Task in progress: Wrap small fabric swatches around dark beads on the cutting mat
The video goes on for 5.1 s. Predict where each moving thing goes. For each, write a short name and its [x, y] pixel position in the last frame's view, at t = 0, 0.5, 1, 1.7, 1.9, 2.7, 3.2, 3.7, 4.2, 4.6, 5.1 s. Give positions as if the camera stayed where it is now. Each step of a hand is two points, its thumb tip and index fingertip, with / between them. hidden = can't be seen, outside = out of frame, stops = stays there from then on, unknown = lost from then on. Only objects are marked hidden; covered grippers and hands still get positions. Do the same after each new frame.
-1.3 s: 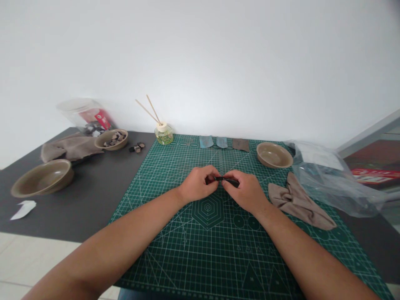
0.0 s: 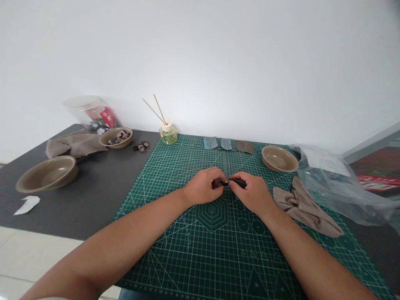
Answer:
dark bead: [224, 183] [223, 183] [225, 183] [224, 183] [223, 180] [199, 174] [201, 174] [201, 174] [200, 173] [199, 171] [221, 160]
gray swatch: [238, 182] [237, 182] [238, 182] [238, 182] [239, 182] [194, 138] [192, 141] stops
glass diffuser bottle: [169, 134] [169, 134] [169, 134] [169, 134] [169, 134] [169, 134] [169, 134] [167, 136] [183, 143] [238, 168] [244, 171]
bunch of reed sticks: [156, 110] [156, 110] [156, 110] [156, 110] [156, 110] [156, 110] [156, 110] [160, 111] [191, 113] [253, 143] [253, 146]
left hand: [220, 187]/[225, 184] [220, 188]/[226, 184] [223, 187]/[226, 184] [223, 186]/[226, 184] [222, 184]/[224, 182] [198, 178]/[203, 175] [201, 179]/[205, 175] [201, 179]/[202, 177] [200, 179]/[204, 175] [199, 176]/[202, 174] [224, 165]/[223, 162]
right hand: [231, 182]/[228, 181] [232, 182]/[228, 181] [231, 182]/[228, 181] [231, 182]/[228, 182] [232, 182]/[230, 182] [193, 129]/[194, 127] [179, 126]/[182, 120] [162, 133]/[165, 125] [184, 139]/[186, 132] [240, 164]/[239, 155] [239, 157]/[243, 153]

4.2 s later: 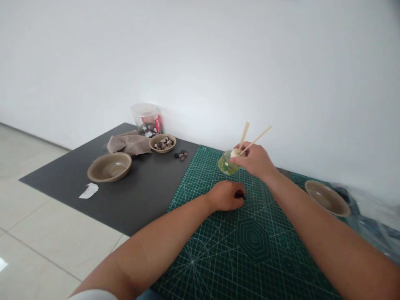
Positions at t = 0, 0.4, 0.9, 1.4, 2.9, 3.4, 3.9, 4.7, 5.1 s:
dark bead: [241, 195] [240, 193] [267, 187] [264, 191] hidden [268, 198] stops
glass diffuser bottle: [229, 163] [286, 200] [297, 205] stops
bunch of reed sticks: [250, 139] [312, 180] [311, 182] [329, 180] [333, 186] [331, 189] [328, 185] [325, 183] [317, 179]
left hand: [241, 201]/[244, 198] [241, 198]/[243, 196] [270, 193]/[268, 189] [270, 196]/[267, 192] [271, 197]/[272, 188] [274, 203]/[278, 196] stops
right hand: [233, 159]/[234, 153] [290, 196]/[287, 186] [290, 189]/[291, 185] [306, 181]/[302, 185] [303, 185]/[300, 193] [297, 186]/[297, 188] [308, 186]/[301, 187] [301, 186]/[299, 193] [301, 186]/[299, 191]

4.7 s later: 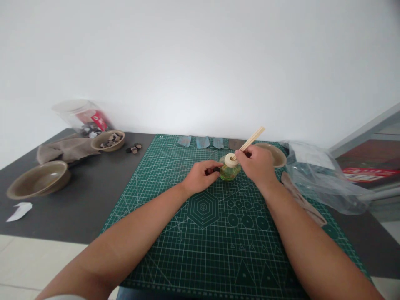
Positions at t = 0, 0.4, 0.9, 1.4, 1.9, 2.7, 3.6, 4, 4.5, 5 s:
bunch of reed sticks: [249, 142] [245, 139] [241, 139] [247, 140] [234, 136] [249, 146] [250, 140] [262, 142] [271, 135] [282, 145]
right hand: [237, 150]/[239, 157] [238, 150]/[240, 156] [237, 148]/[239, 154] [239, 151]/[238, 160] [232, 148]/[233, 154] [238, 153]/[238, 164] [241, 148]/[239, 159] [246, 145]/[243, 148] [256, 138]/[254, 139] [273, 142]/[275, 144]

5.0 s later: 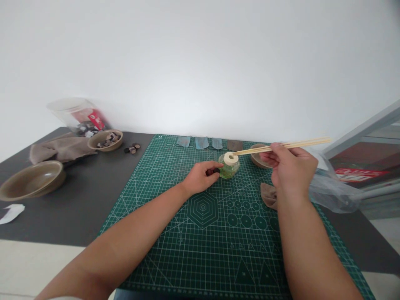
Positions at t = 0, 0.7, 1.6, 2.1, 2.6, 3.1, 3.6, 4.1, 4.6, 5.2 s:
bunch of reed sticks: [280, 147] [268, 150] [264, 153] [262, 152] [262, 150] [260, 151] stops
left hand: [218, 175]/[223, 167] [222, 184]/[233, 176] [226, 187]/[236, 175] [223, 185]/[230, 171] [221, 182]/[229, 169] [225, 182]/[230, 168] [223, 181]/[229, 169] [222, 182]/[228, 171] [221, 181]/[228, 172] [221, 173]/[219, 164]
right hand: [272, 144]/[273, 146] [270, 149]/[272, 148] [263, 150]/[264, 149] [263, 149]/[264, 149] [263, 147]/[265, 148] [260, 148]/[263, 149] stops

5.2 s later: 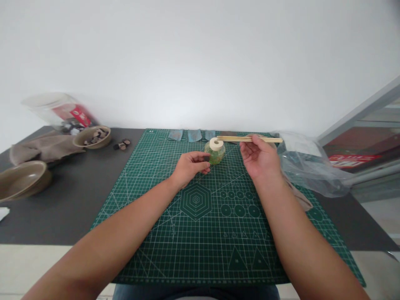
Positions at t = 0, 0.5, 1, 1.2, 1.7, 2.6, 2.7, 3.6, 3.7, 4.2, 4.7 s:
bunch of reed sticks: [249, 139] [240, 144] [241, 145] [241, 145] [242, 145] stops
right hand: [251, 137]/[253, 137] [241, 139]/[242, 141] [239, 141]/[240, 143] [239, 140]/[240, 142] [240, 141]/[240, 142] [240, 141]/[239, 142] [240, 141]/[239, 142] [240, 141]/[240, 142] stops

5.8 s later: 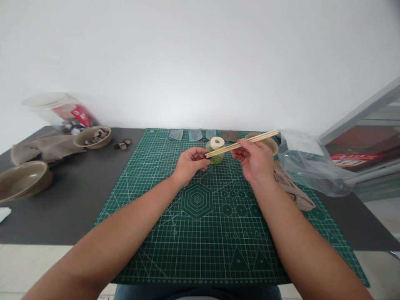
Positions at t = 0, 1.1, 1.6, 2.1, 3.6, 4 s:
left hand: [211, 162]/[208, 154] [212, 163]/[208, 155] [211, 162]/[208, 154] [210, 161]/[207, 153] [205, 156]/[209, 150] [206, 157]/[210, 151]

